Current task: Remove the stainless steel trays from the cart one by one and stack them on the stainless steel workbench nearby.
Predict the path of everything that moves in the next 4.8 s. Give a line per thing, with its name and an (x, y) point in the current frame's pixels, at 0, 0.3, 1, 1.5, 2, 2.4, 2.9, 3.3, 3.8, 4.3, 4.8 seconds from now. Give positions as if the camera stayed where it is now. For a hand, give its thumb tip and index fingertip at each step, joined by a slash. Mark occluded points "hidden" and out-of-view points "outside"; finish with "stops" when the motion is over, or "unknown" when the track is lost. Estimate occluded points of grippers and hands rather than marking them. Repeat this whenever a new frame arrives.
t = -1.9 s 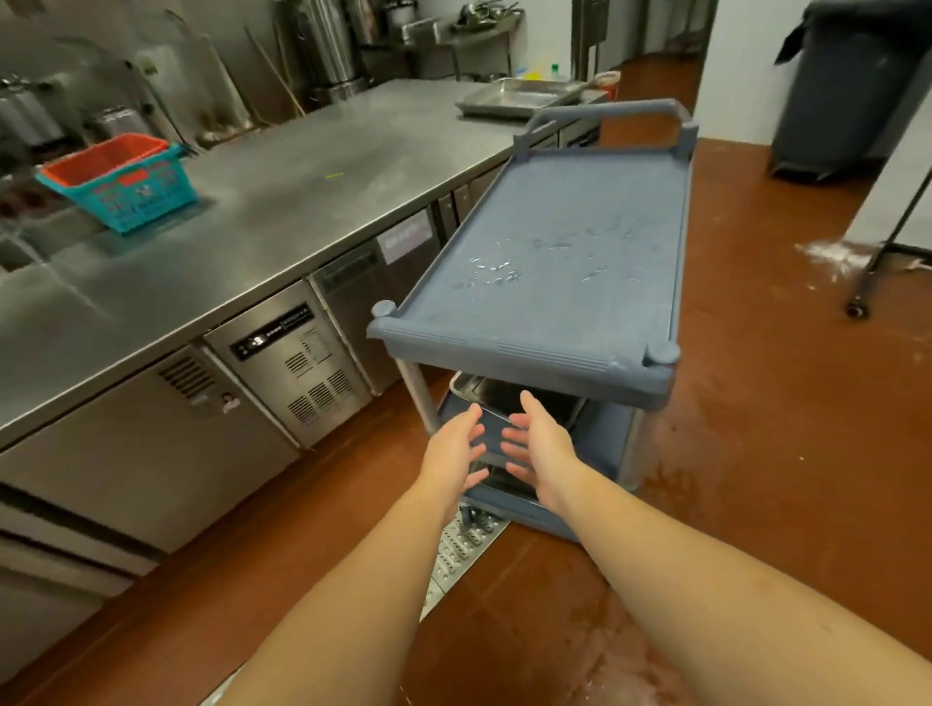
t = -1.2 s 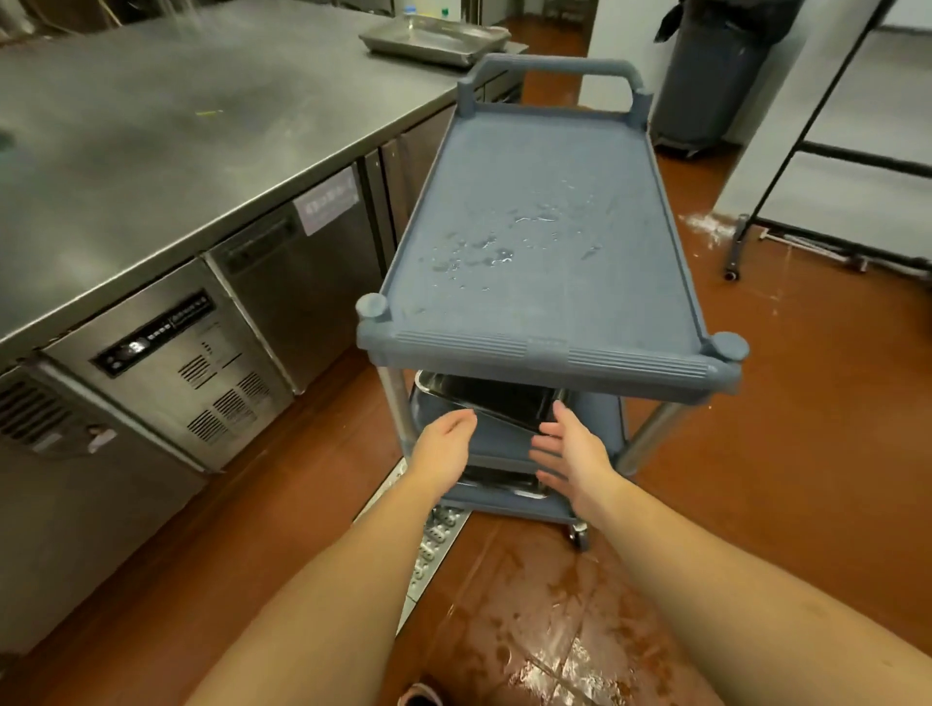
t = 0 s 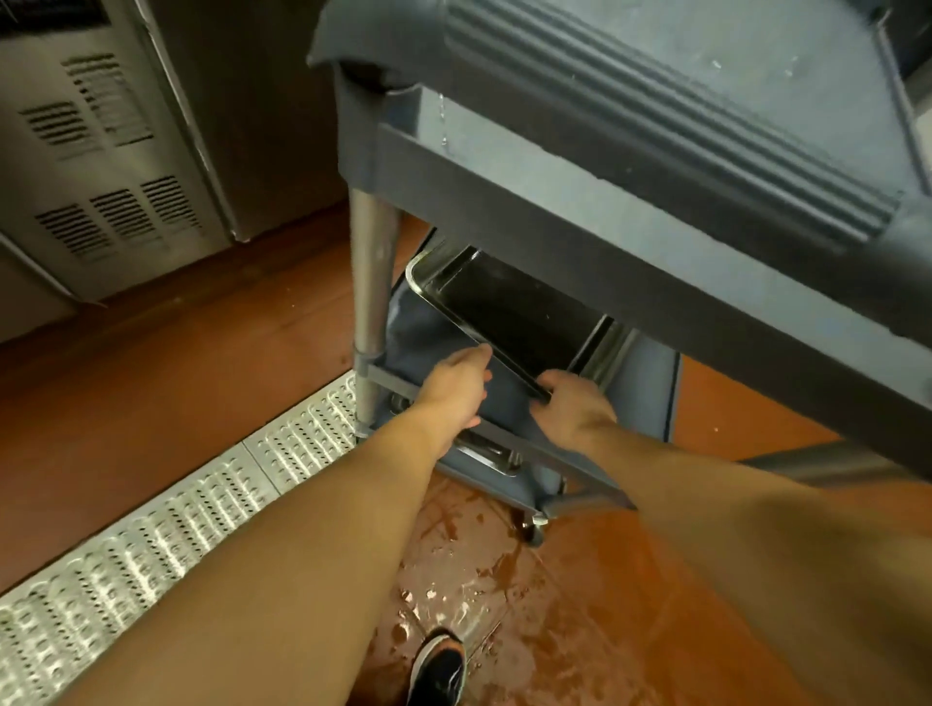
stainless steel tray: (524, 310) (526, 301) (551, 342) (560, 379) (555, 390) (550, 390) (550, 409) (527, 449) (408, 697) hidden hidden
left hand: (483, 344)/(488, 348) (454, 363)/(461, 363) (493, 403)/(496, 411) (510, 452)/(487, 458) (488, 481)/(477, 489) (501, 490)/(474, 489) (491, 501)/(484, 509) (422, 586)/(407, 585) outside unknown
right hand: (531, 398)/(538, 378) (522, 402)/(523, 387) (581, 460)/(588, 454) (557, 531)/(561, 552) (552, 521)/(546, 525) (547, 524)/(541, 527) (571, 538)/(567, 543) (541, 650)/(540, 645) outside unknown

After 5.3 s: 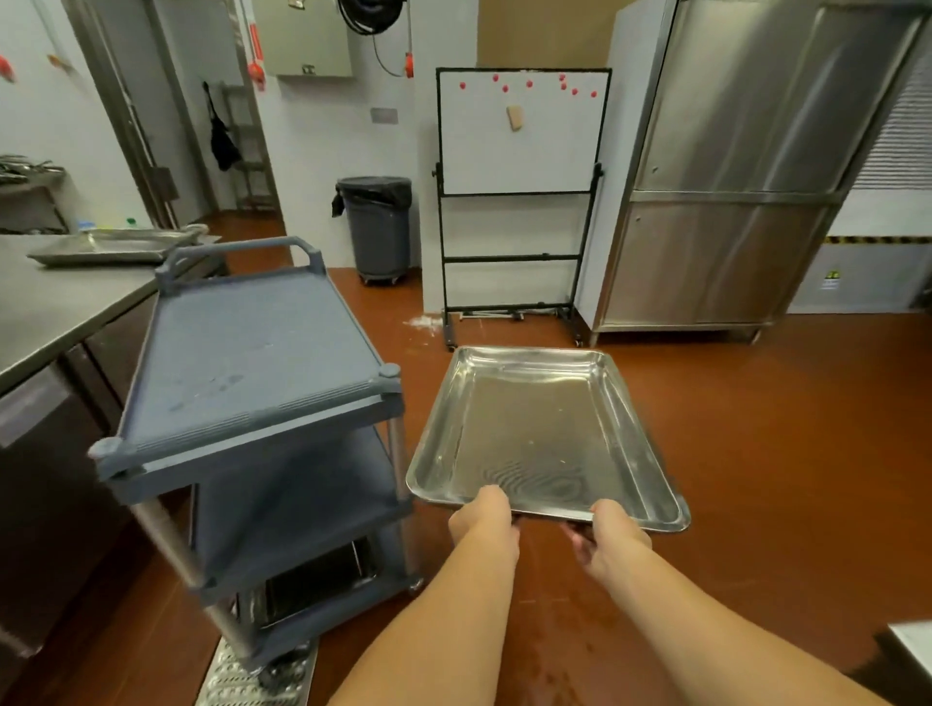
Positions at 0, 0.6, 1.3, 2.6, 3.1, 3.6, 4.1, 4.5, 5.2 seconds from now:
stainless steel tray: (539, 429) (537, 341) (473, 274) (374, 223) (325, 218) (274, 221) (210, 233) (184, 246) (148, 246)
left hand: (502, 499)/(492, 504) (511, 371)/(505, 377) (465, 290)/(459, 297) (390, 219)/(385, 224) (342, 211)/(338, 217) (306, 207)/(307, 207) (253, 217)/(253, 219) (221, 225)/(221, 232) (190, 227)/(199, 231)
right hand: (592, 519)/(590, 518) (572, 384)/(573, 384) (505, 289)/(506, 293) (413, 221)/(413, 221) (362, 214)/(361, 217) (322, 212)/(318, 216) (266, 216)/(262, 221) (237, 224)/(235, 230) (199, 223)/(207, 228)

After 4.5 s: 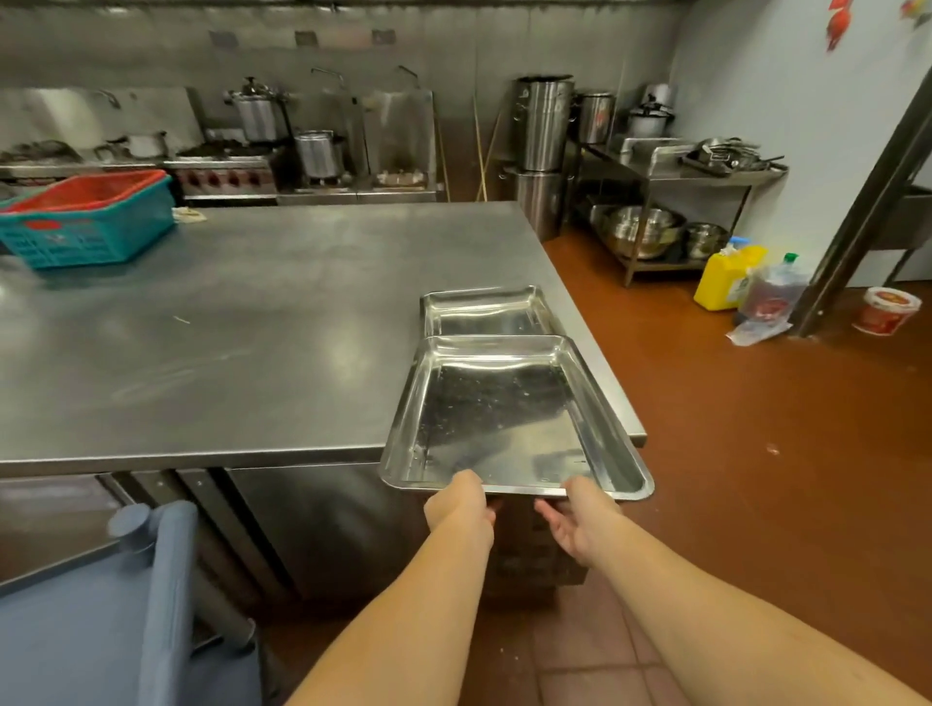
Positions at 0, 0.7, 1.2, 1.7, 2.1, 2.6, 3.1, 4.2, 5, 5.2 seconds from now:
stainless steel tray: (507, 412) (506, 363) (499, 352) (499, 344) stops
left hand: (473, 478)/(467, 487) (499, 406)/(510, 422) (484, 400)/(495, 406) (491, 372)/(499, 382) (482, 322)/(481, 330) (471, 377)/(463, 383) (369, 530)/(356, 530) unknown
right hand: (560, 491)/(562, 489) (563, 397)/(556, 421) (546, 393)/(540, 406) (525, 373)/(518, 385) (526, 321)/(524, 338) (509, 365)/(504, 380) (439, 486)/(434, 490) unknown

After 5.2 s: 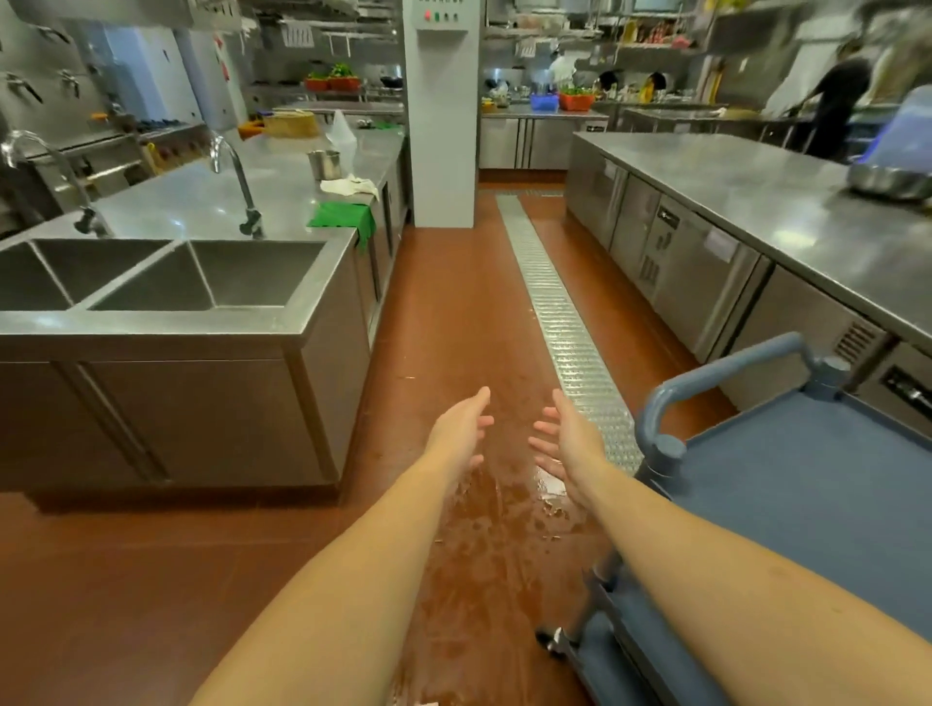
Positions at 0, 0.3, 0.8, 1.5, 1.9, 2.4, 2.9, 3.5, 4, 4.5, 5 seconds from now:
left hand: (484, 389)/(489, 397) (474, 327)/(477, 341) (493, 268)/(496, 283) (585, 244)/(590, 260) (647, 253)/(650, 272) (722, 281)/(722, 302) (727, 327)/(719, 347) (703, 377)/(693, 394) (671, 484)/(668, 495) (648, 538)/(657, 551) (658, 547)/(662, 555)
right hand: (553, 393)/(538, 410) (531, 334)/(520, 350) (533, 284)/(515, 298) (617, 260)/(605, 274) (667, 282)/(657, 293) (720, 321)/(706, 330) (693, 355)/(686, 366) (643, 420)/(637, 430) (635, 514)/(631, 520) (623, 562)/(629, 574) (637, 569)/(654, 589)

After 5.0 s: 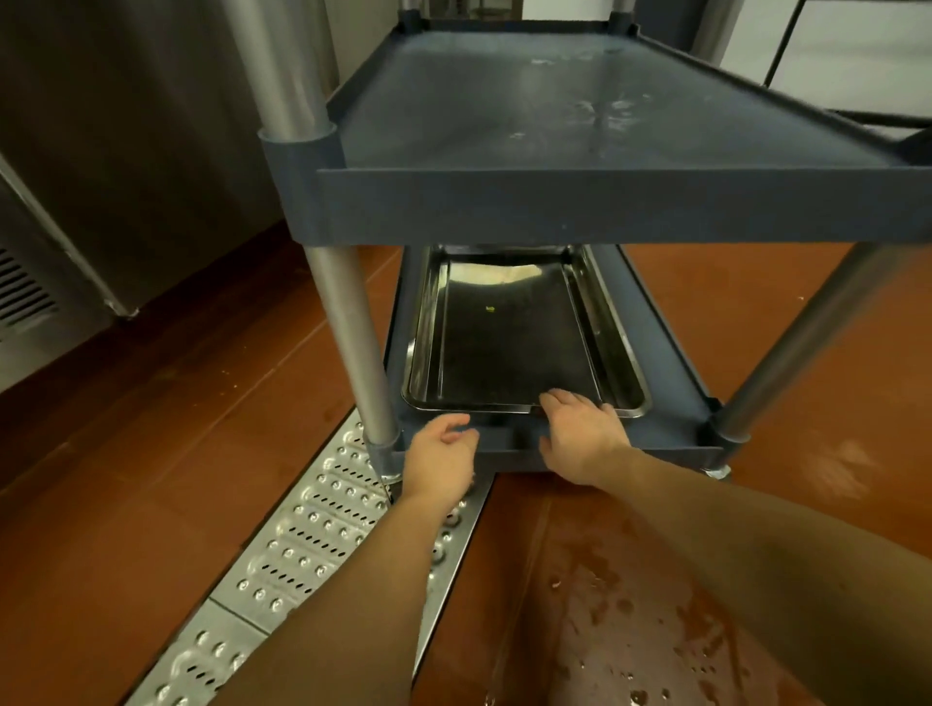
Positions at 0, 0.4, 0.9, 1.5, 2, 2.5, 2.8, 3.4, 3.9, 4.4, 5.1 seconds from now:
stainless steel tray with a green speck: (517, 328) (515, 329) (538, 345) (557, 347) (544, 362) (552, 349) (567, 337) (568, 326) (603, 325) (853, 281) hidden
left hand: (471, 432)/(470, 421) (489, 438)/(490, 426) (525, 437)/(528, 434) (514, 419)/(507, 436) (530, 443)/(522, 457) (521, 408)/(525, 430) (537, 388)/(538, 410) (551, 383)/(534, 392) (552, 416)/(527, 424) (641, 579)/(562, 614) unknown
right hand: (542, 435)/(539, 389) (548, 431)/(542, 400) (564, 439)/(553, 426) (603, 436)/(593, 416) (599, 462)/(594, 429) (627, 404)/(612, 475) (622, 395)/(607, 408) (610, 392)/(597, 403) (627, 423)/(620, 433) (807, 597)/(756, 618) unknown

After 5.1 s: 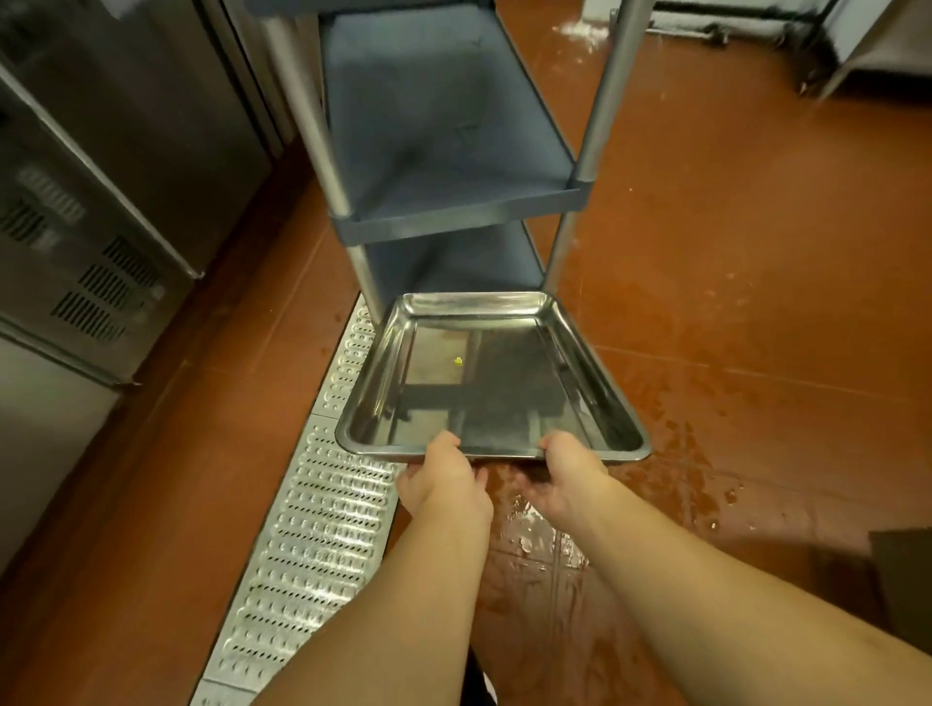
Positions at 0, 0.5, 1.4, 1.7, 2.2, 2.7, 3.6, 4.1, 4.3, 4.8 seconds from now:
stainless steel tray with a green speck: (484, 373) (550, 442) hidden hidden hidden hidden outside outside outside outside
left hand: (464, 440)/(443, 450) (477, 598)/(445, 587) unknown
right hand: (532, 449)/(529, 454) (612, 606)/(602, 591) unknown

